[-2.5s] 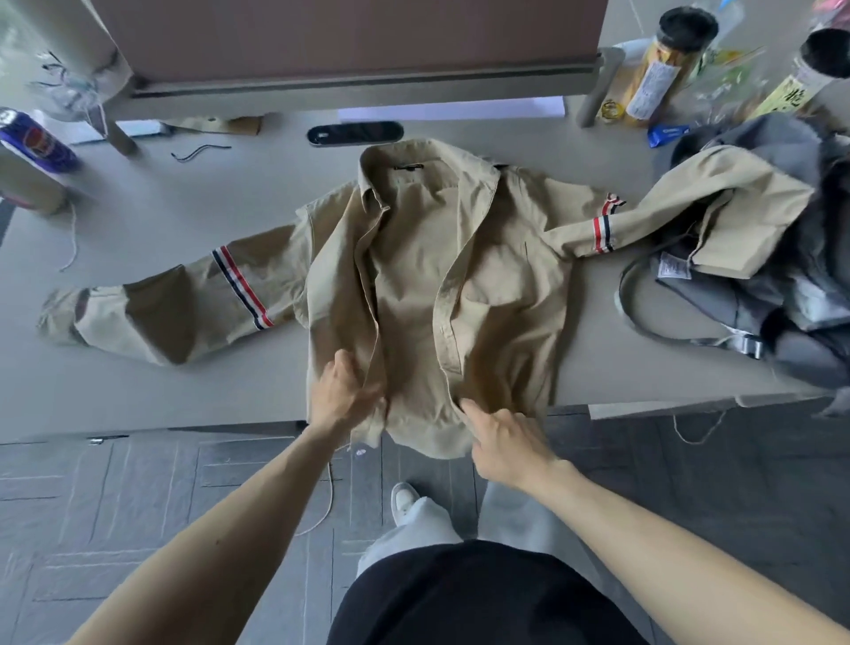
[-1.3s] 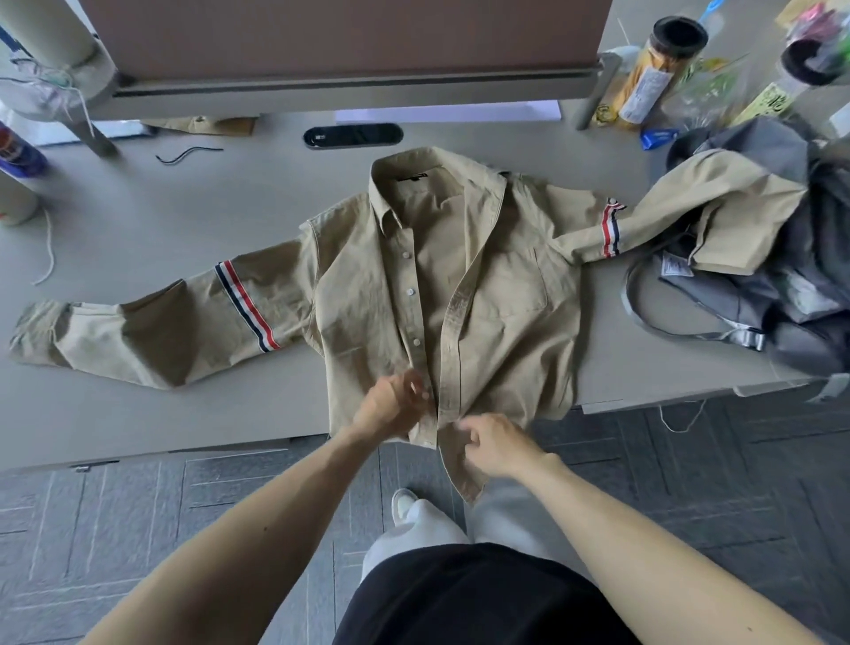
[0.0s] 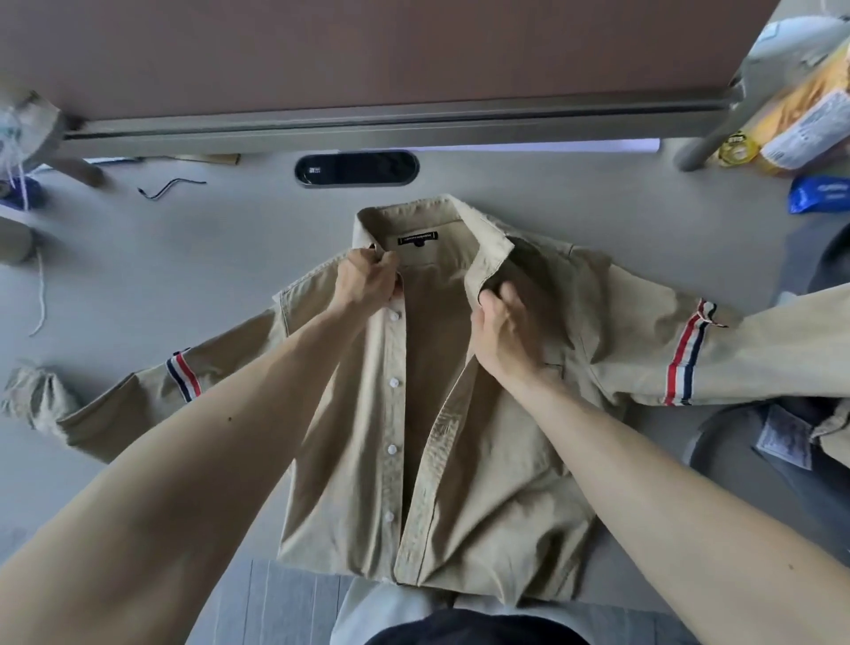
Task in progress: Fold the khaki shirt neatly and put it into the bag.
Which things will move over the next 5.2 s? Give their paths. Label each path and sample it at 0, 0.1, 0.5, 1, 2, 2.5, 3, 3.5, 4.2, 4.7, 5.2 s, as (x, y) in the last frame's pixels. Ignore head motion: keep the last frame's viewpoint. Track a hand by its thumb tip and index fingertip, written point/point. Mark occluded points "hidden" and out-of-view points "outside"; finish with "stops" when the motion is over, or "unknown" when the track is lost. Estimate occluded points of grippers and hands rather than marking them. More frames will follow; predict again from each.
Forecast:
khaki shirt with striped sleeves: (438, 392) (434, 387) (423, 394) (425, 403) (417, 383) (416, 376) (415, 374) (419, 378) (424, 394) (430, 390) (414, 408)
left hand: (388, 260)/(395, 284) (387, 252)/(393, 278) (405, 287)/(401, 303) (404, 319)/(398, 323) (406, 309)/(408, 315) (408, 307)/(409, 313) (417, 310)/(416, 318) (410, 318)/(408, 322) (409, 320)/(411, 322) (411, 319)/(409, 315) (396, 393)/(388, 397)
right hand: (483, 309)/(486, 320) (461, 305)/(462, 308) (440, 309)/(443, 328) (434, 317)/(441, 336) (424, 309)/(423, 319) (420, 311)/(417, 325) (418, 315)/(416, 321) (423, 315)/(423, 323) (424, 323)/(423, 327) (422, 312)/(418, 313) (401, 471)/(425, 460)

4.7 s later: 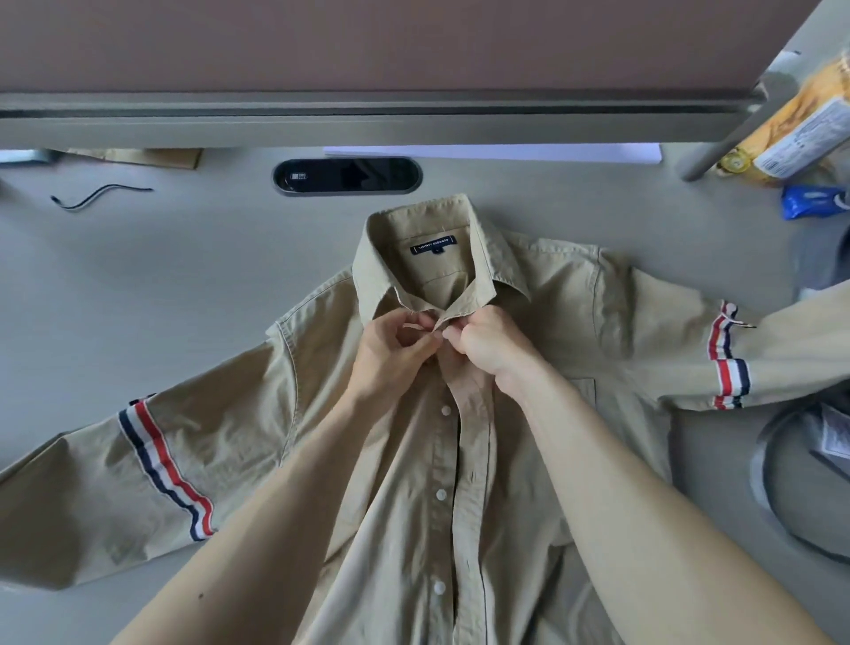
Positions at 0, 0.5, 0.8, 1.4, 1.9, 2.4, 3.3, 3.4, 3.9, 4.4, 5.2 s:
khaki shirt with striped sleeves: (465, 426) (459, 449) (465, 460) (465, 459) (469, 468) (467, 465) (465, 462) (461, 460) (460, 455) (463, 455) (463, 391)
left hand: (436, 339)/(434, 335) (434, 432)/(427, 438) (436, 520)/(439, 495) (434, 492)/(425, 507) (453, 504)/(452, 507) (450, 504)/(455, 511) (458, 498)/(462, 512) (464, 500)/(456, 512) (448, 505)/(449, 511) (447, 518)/(448, 500) (449, 381)/(454, 372)
right hand: (445, 332)/(438, 334) (450, 537)/(479, 516) (494, 546)/(497, 526) (472, 492)/(481, 476) (486, 495)/(495, 505) (472, 504)/(475, 508) (465, 510)/(461, 515) (459, 508)/(456, 514) (462, 499)/(460, 505) (459, 494)/(464, 506) (481, 392)/(491, 347)

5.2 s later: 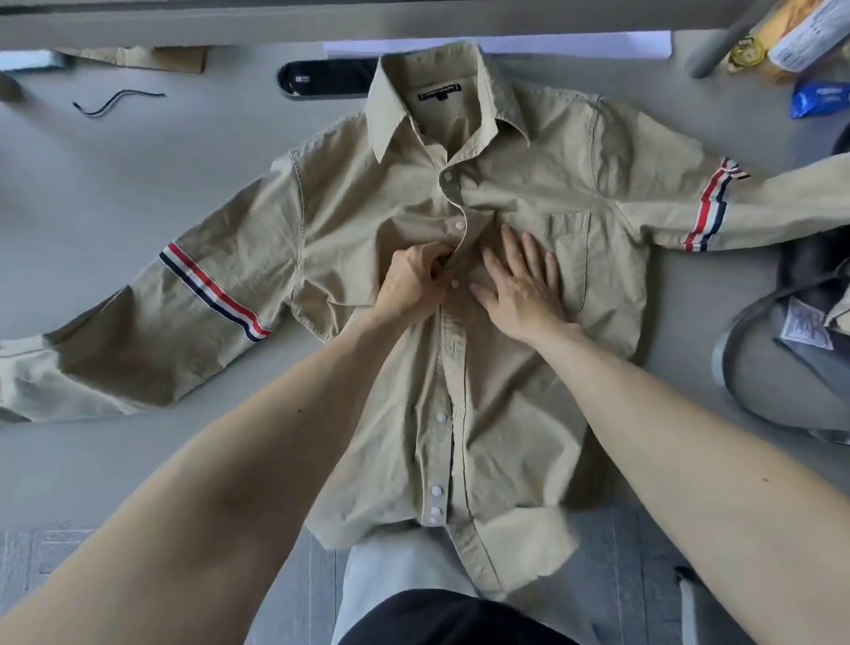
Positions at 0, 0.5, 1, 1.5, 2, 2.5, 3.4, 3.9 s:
khaki shirt with striped sleeves: (458, 286) (462, 276) (470, 301) (470, 307) (466, 314) stops
left hand: (445, 275)/(450, 268) (438, 268)/(434, 245) (446, 392)/(445, 374) (435, 404)/(436, 374) (443, 448)/(440, 435) (452, 431)/(451, 431) (460, 445)/(460, 449) (458, 440)/(455, 442)
right hand: (475, 287)/(486, 248) (491, 269)/(502, 250) (475, 404)/(486, 391) (495, 436)/(489, 407) (464, 470)/(482, 449) (475, 436)/(483, 442) (470, 439)/(468, 427) (471, 436)/(461, 446)

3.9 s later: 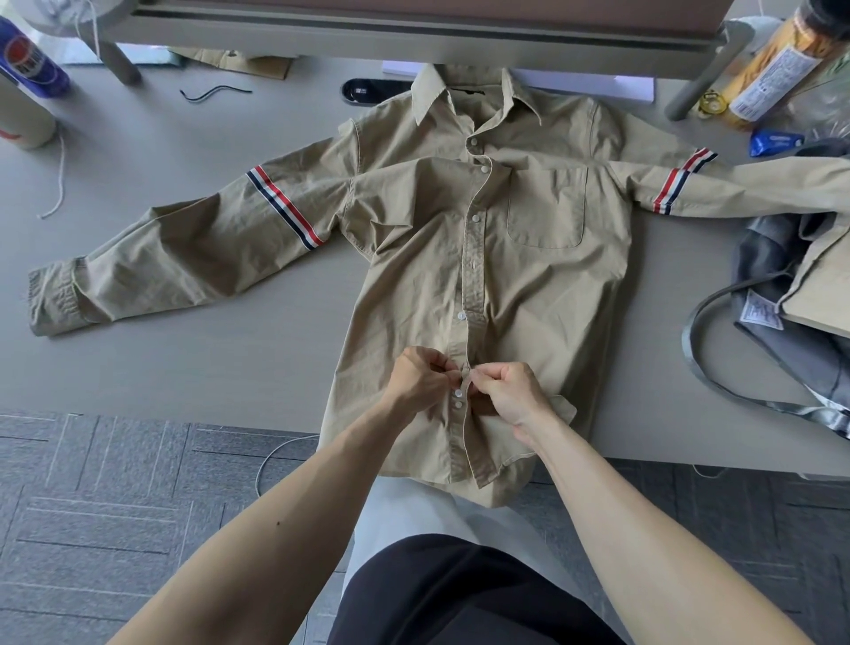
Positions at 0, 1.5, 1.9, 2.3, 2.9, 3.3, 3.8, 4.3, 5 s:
khaki shirt with striped sleeves: (473, 273) (469, 275) (473, 280) (477, 285) (470, 299) (463, 311) (476, 293) (527, 237) (650, 150)
left hand: (457, 378)/(455, 379) (441, 385)/(437, 371) (514, 472)/(489, 418) (462, 435)/(464, 444) (403, 428)/(418, 431) (401, 484)/(422, 472) (505, 387)/(513, 367) (684, 242)/(672, 198) outside
right hand: (469, 376)/(460, 382) (473, 389)/(466, 386) (551, 470)/(566, 415) (542, 450)/(569, 420) (550, 435)/(556, 440) (588, 512)/(594, 509) (653, 406)/(643, 399) outside outside

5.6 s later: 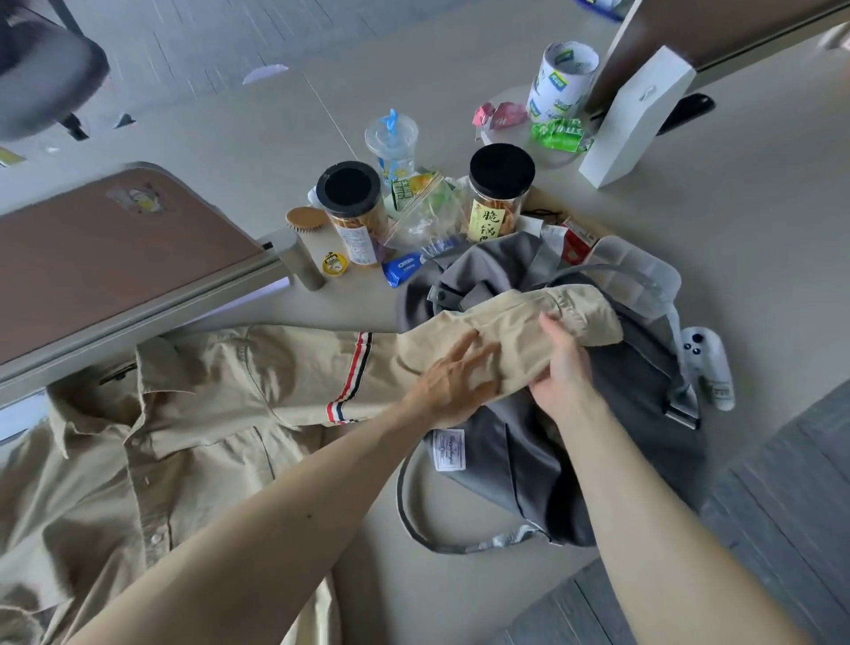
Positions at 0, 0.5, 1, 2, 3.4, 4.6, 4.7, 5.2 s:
khaki shirt with striped sleeves: (179, 492) (154, 514) (187, 460) (199, 470) (184, 544) (231, 526) (230, 522) (236, 558)
left hand: (500, 381)/(497, 339) (335, 376)/(336, 350) (356, 348)/(335, 321) (373, 370)/(353, 341) (22, 527)/(19, 489) (136, 462)/(105, 435) (140, 475)/(108, 446) (129, 539)/(105, 520)
right hand: (534, 311)/(526, 318) (548, 247)/(511, 248) (548, 245)/(511, 244) (514, 224)/(493, 231) (263, 475)/(265, 464) (302, 496)/(336, 435) (302, 489)/(337, 428) (335, 456)/(355, 454)

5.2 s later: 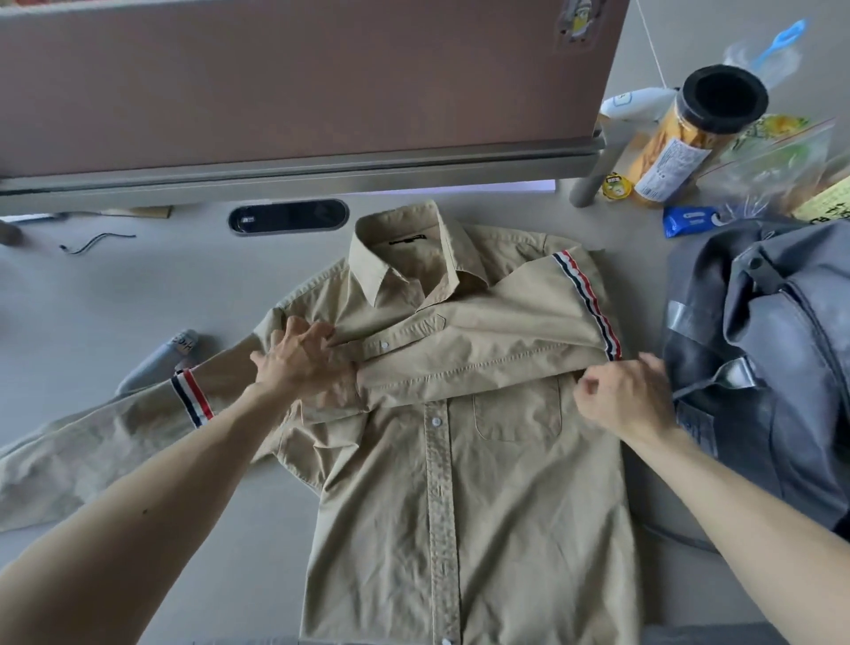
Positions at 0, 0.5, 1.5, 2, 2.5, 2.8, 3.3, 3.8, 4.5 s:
khaki shirt with striped sleeves: (438, 426) (446, 404) (414, 389) (354, 372) (303, 381) (258, 406) (372, 424) (427, 434) (417, 422)
left hand: (355, 363)/(331, 337) (357, 264)/(345, 271) (246, 325)/(228, 305) (24, 473)/outside outside outside (414, 348)/(402, 320) (304, 388)/(281, 337) (214, 372)/(214, 373)
right hand: (580, 378)/(589, 387) (482, 305)/(492, 277) (457, 280)/(470, 251) (220, 419)/(196, 379) (219, 429)/(205, 384) (121, 394)/(130, 352) (405, 270)/(395, 278) (558, 363)/(554, 348) (558, 349)/(556, 347)

